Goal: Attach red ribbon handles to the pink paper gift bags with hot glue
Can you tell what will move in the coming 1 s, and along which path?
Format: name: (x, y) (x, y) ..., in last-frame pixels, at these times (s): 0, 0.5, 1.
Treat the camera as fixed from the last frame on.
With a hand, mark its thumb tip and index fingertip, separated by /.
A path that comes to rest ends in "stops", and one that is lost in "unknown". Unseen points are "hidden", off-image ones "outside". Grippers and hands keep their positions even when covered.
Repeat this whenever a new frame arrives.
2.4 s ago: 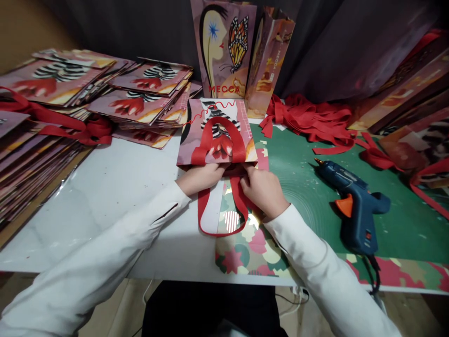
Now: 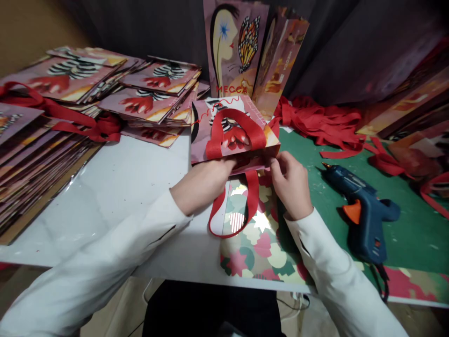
pink paper gift bag with red ribbon handles: (233, 133) (258, 69) (287, 90)
left hand: (228, 173)/(235, 170) (227, 106)/(268, 49) unknown
right hand: (270, 160)/(268, 165) (339, 38)/(325, 68) (316, 32)/(294, 55)

